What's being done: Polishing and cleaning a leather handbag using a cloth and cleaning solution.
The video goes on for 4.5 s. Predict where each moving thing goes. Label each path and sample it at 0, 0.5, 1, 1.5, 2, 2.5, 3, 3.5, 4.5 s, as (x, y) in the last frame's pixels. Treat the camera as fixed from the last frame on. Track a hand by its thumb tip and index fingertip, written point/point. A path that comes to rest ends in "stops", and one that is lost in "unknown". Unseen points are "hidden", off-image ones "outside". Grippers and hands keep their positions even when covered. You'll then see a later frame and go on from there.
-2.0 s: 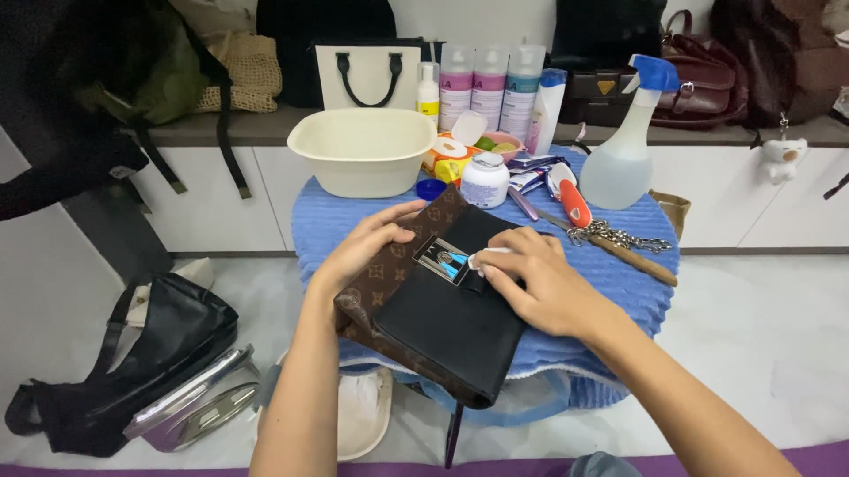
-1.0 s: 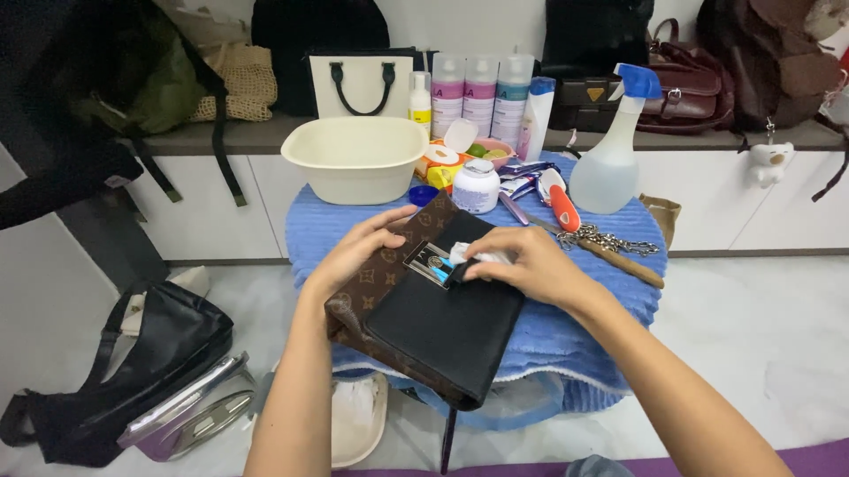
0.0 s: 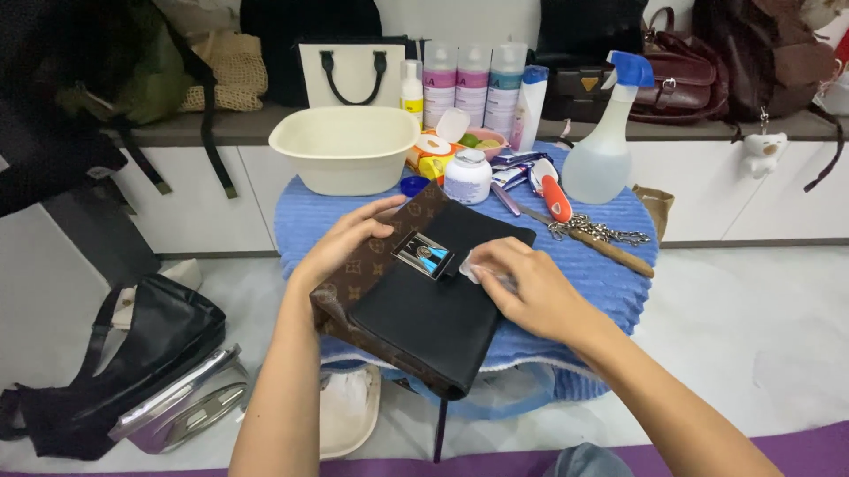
white cleaning cloth: (474, 268) (480, 271) (472, 261) (439, 276) (406, 255) (414, 256) (416, 258) (452, 283) (457, 212)
right hand: (479, 272)/(467, 261) (472, 298)/(450, 280) (471, 298)/(455, 278) (440, 327)/(423, 294) (371, 306)/(393, 268) (384, 298)/(401, 275) (385, 302)/(410, 278) (447, 322)/(443, 295) (440, 229)/(449, 206)

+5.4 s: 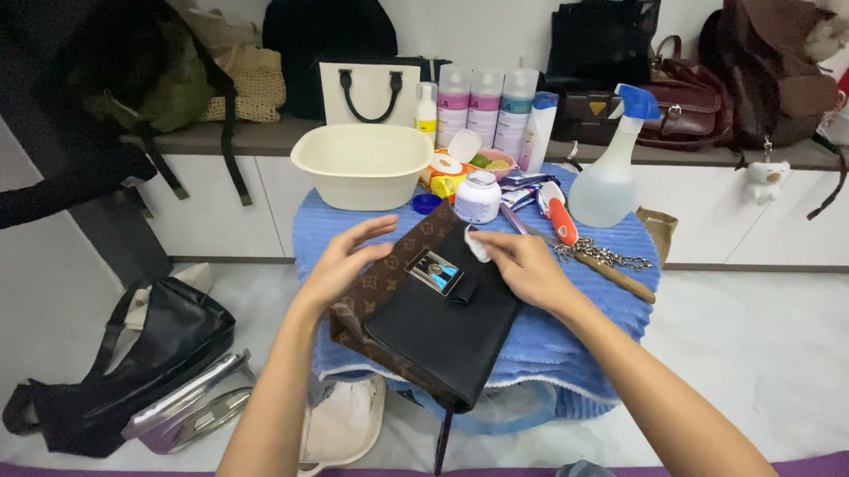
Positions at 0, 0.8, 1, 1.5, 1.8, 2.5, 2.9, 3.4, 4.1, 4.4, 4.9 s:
white cleaning cloth: (478, 245) (396, 352) (465, 404) (413, 331) (389, 334) (369, 264) (369, 270) (475, 198) (440, 227) (455, 227) (416, 247)
left hand: (394, 249)/(398, 218) (379, 320)/(392, 311) (383, 318)/(393, 322) (382, 315)/(382, 297) (364, 311)/(379, 315) (393, 339)/(401, 343) (392, 336)/(385, 328) (470, 278)/(429, 244) (479, 291)/(424, 253) (473, 284)/(422, 254) (449, 315)/(392, 275)
right hand: (489, 247)/(467, 235) (405, 356)/(382, 375) (459, 415)/(439, 441) (376, 334)/(386, 279) (358, 276)/(404, 291) (412, 283)/(393, 288) (425, 282)/(407, 284) (486, 211)/(494, 208) (444, 236)/(440, 235) (463, 212)/(466, 219) (434, 236)/(424, 232)

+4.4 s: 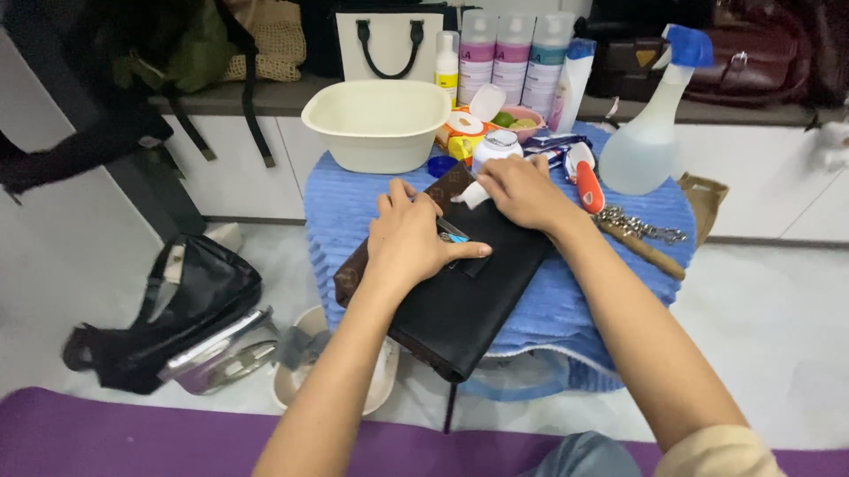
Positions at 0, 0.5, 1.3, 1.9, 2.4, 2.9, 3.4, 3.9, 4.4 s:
brown monogram handbag with black flap: (448, 274) (450, 275) (456, 274) (454, 279) (458, 279) (453, 245) (480, 225) (478, 221) (464, 222)
white cleaning cloth: (472, 195) (428, 214) (447, 199) (546, 219) (561, 215) (584, 184) (628, 133) (616, 162) (507, 122)
left hand: (484, 255)/(433, 221) (455, 286)/(399, 242) (455, 287)/(403, 252) (456, 286)/(407, 253) (454, 279)/(406, 251) (419, 303)/(443, 268) (392, 195)/(388, 183) (432, 215)/(401, 174) (418, 245)/(389, 184)
right hand: (481, 179)/(484, 186) (447, 203)/(436, 199) (455, 205)/(443, 207) (558, 226)/(546, 219) (575, 224)/(571, 221) (586, 202)/(583, 196) (621, 161)/(629, 148) (609, 183)/(606, 174) (516, 149)/(513, 157)

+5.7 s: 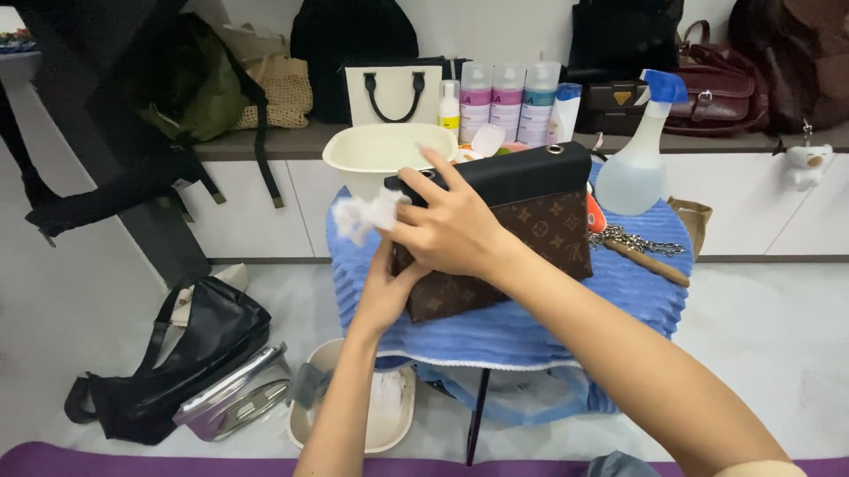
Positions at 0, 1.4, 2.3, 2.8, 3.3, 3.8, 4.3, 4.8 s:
white cleaning cloth: (367, 215) (493, 160) (439, 214) (460, 200) (460, 184) (371, 269) (430, 246) (548, 217)
left hand: (434, 254)/(410, 210) (439, 251)/(420, 209) (442, 255)/(424, 211) (442, 257)/(425, 215) (444, 256)/(424, 212) (411, 273)/(394, 243) (439, 263)/(418, 213) (437, 266)/(419, 213)
right hand: (391, 215)/(398, 228) (498, 189)/(506, 200) (454, 229)/(419, 176) (479, 223)/(457, 169) (480, 175)/(465, 169) (374, 262)/(358, 268) (444, 233)/(442, 239) (553, 213)/(564, 219)

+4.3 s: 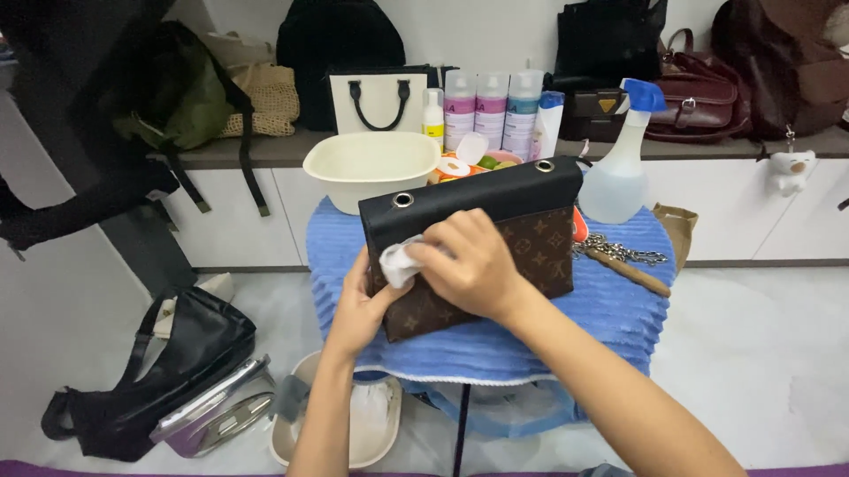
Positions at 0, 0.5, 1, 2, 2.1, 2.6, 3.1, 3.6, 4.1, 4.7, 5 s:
white cleaning cloth: (401, 261) (521, 230) (625, 178) (424, 166) (426, 167) (424, 167) (422, 168) (384, 209) (396, 225) (404, 209) (450, 216)
left hand: (413, 277)/(392, 226) (411, 281)/(393, 226) (412, 274)/(399, 231) (387, 201)/(391, 198) (387, 195)/(386, 202) (337, 165)/(347, 188) (392, 189)/(393, 194) (421, 249)/(373, 177) (411, 250)/(378, 200) (410, 250)/(381, 230) (409, 249)/(381, 229)
right hand: (416, 248)/(413, 254) (527, 226)/(537, 232) (637, 180)/(646, 183) (444, 166)/(445, 190) (446, 168)/(445, 190) (442, 169)/(441, 188) (439, 172)/(436, 189) (402, 215)/(379, 203) (403, 219)/(388, 218) (411, 221)/(395, 218) (464, 176)/(449, 178)

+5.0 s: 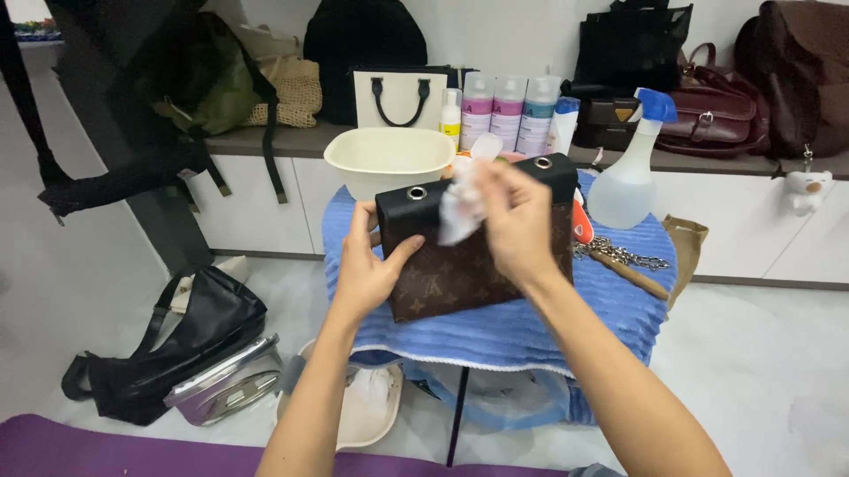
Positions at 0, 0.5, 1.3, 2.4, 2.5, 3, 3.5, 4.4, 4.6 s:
white cleaning cloth: (460, 205) (403, 197) (429, 202) (420, 204) (426, 211) (424, 213) (434, 208) (638, 108) (608, 133)
left hand: (420, 235)/(395, 215) (419, 240)/(396, 221) (415, 240)/(397, 221) (416, 242)/(396, 224) (415, 242)/(395, 224) (417, 241)/(397, 227) (417, 241)/(397, 228) (423, 241)/(401, 206) (443, 207)/(435, 183)
right hand: (476, 168)/(462, 170) (433, 204)/(396, 195) (418, 201)/(402, 173) (400, 192)/(390, 177) (413, 205)/(397, 193) (418, 208)/(403, 197) (430, 204)/(410, 195) (672, 82)/(682, 76) (622, 109)/(627, 91)

